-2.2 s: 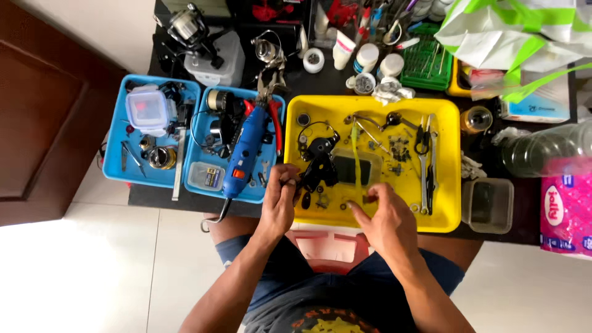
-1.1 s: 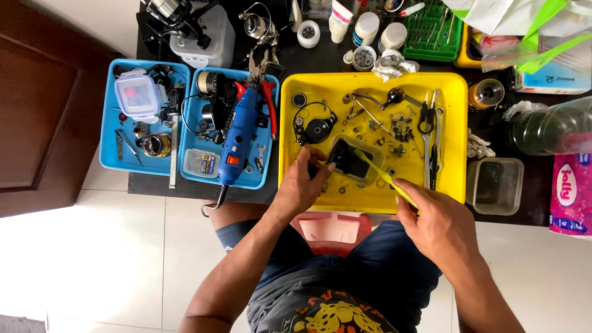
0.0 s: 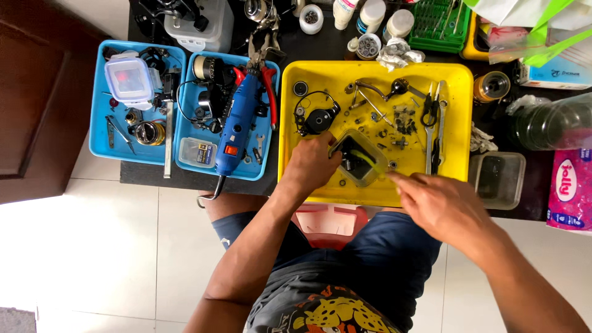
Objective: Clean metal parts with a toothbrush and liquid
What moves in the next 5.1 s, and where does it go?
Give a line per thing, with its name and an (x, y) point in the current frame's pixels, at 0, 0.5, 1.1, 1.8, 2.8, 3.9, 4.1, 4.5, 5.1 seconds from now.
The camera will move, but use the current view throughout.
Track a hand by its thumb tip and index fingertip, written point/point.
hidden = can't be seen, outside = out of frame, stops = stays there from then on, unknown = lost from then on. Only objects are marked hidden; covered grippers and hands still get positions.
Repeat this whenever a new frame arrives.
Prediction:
yellow-green toothbrush: (381, 169) (383, 166) (380, 166) (376, 164) (368, 177) (366, 165) (367, 169) (364, 172) (365, 174)
left hand: (338, 152)/(332, 145) (336, 149)/(331, 149) (335, 145)/(330, 143) (332, 140)/(326, 139) (333, 140)/(323, 138) (332, 140)/(322, 134) stops
right hand: (405, 190)/(388, 172) (407, 190)/(390, 165) (407, 186)/(388, 167) (391, 189)/(384, 179) (384, 195)/(375, 181) (385, 196)/(374, 176) (385, 199)/(374, 177) (378, 201)/(372, 182) (379, 198)/(374, 181)

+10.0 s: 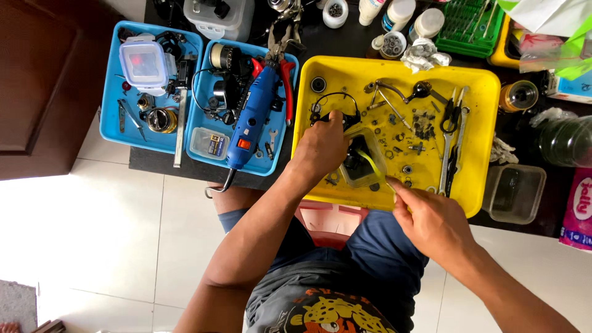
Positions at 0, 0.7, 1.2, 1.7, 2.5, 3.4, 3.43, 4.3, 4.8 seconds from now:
yellow-green toothbrush: (380, 175) (376, 172) (379, 172) (380, 177) (395, 180) (399, 183) (400, 183) (385, 140) (378, 135)
left hand: (345, 136)/(335, 124) (347, 137)/(337, 123) (350, 139)/(338, 125) (349, 139)/(336, 122) (354, 141)/(352, 129) (361, 115)/(362, 117) (361, 115)/(362, 117) (368, 112)/(364, 119) (350, 140)/(338, 111)
right hand: (397, 202)/(389, 185) (395, 203)/(387, 185) (405, 200)/(391, 184) (400, 206)/(388, 185) (413, 205)/(405, 185) (416, 206)/(412, 187) (417, 205)/(413, 186) (368, 163)/(368, 158) (361, 153)/(363, 166)

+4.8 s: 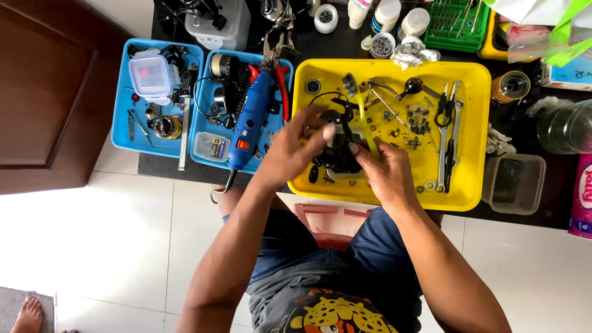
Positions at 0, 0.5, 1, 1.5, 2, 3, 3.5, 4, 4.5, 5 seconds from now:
yellow-green toothbrush: (366, 130) (382, 136) (376, 169) (382, 176) (378, 175) (377, 178) (374, 180) (377, 180) (380, 173) (379, 168)
left hand: (335, 133)/(326, 108) (337, 166)/(330, 145) (337, 164)/(332, 143) (336, 162)/(332, 142) (335, 160)/(330, 139) (342, 163)/(337, 143) (344, 164)/(339, 144) (345, 162)/(337, 143) (335, 164)/(332, 142) (336, 162)/(330, 139)
right hand: (351, 148)/(354, 160) (390, 161)/(385, 157) (390, 184)/(381, 172) (408, 193)/(396, 180) (405, 192)/(394, 180) (403, 194)/(390, 181) (398, 193)/(385, 181) (400, 196)/(386, 180) (409, 191)/(393, 174) (408, 185)/(391, 169)

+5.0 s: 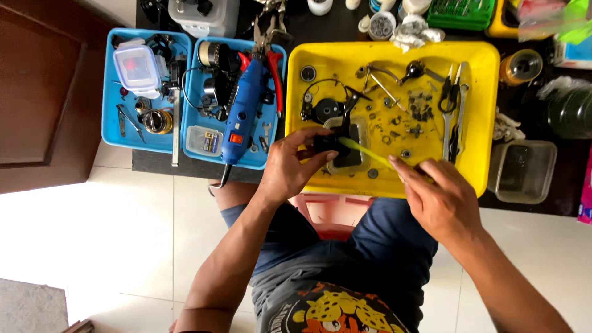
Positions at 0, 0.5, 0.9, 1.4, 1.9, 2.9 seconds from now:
yellow-green toothbrush: (380, 160) (383, 162) (372, 160) (374, 164) (372, 170) (367, 159)
left hand: (334, 156)/(328, 131) (329, 153)/(321, 129) (334, 154)/(328, 131) (330, 159)/(323, 136) (326, 154)/(318, 132) (325, 154)/(314, 131)
right hand: (410, 177)/(393, 162) (410, 178)/(396, 163) (406, 176)/(388, 163) (405, 176)/(386, 162) (402, 186)/(385, 172) (398, 178)/(380, 164)

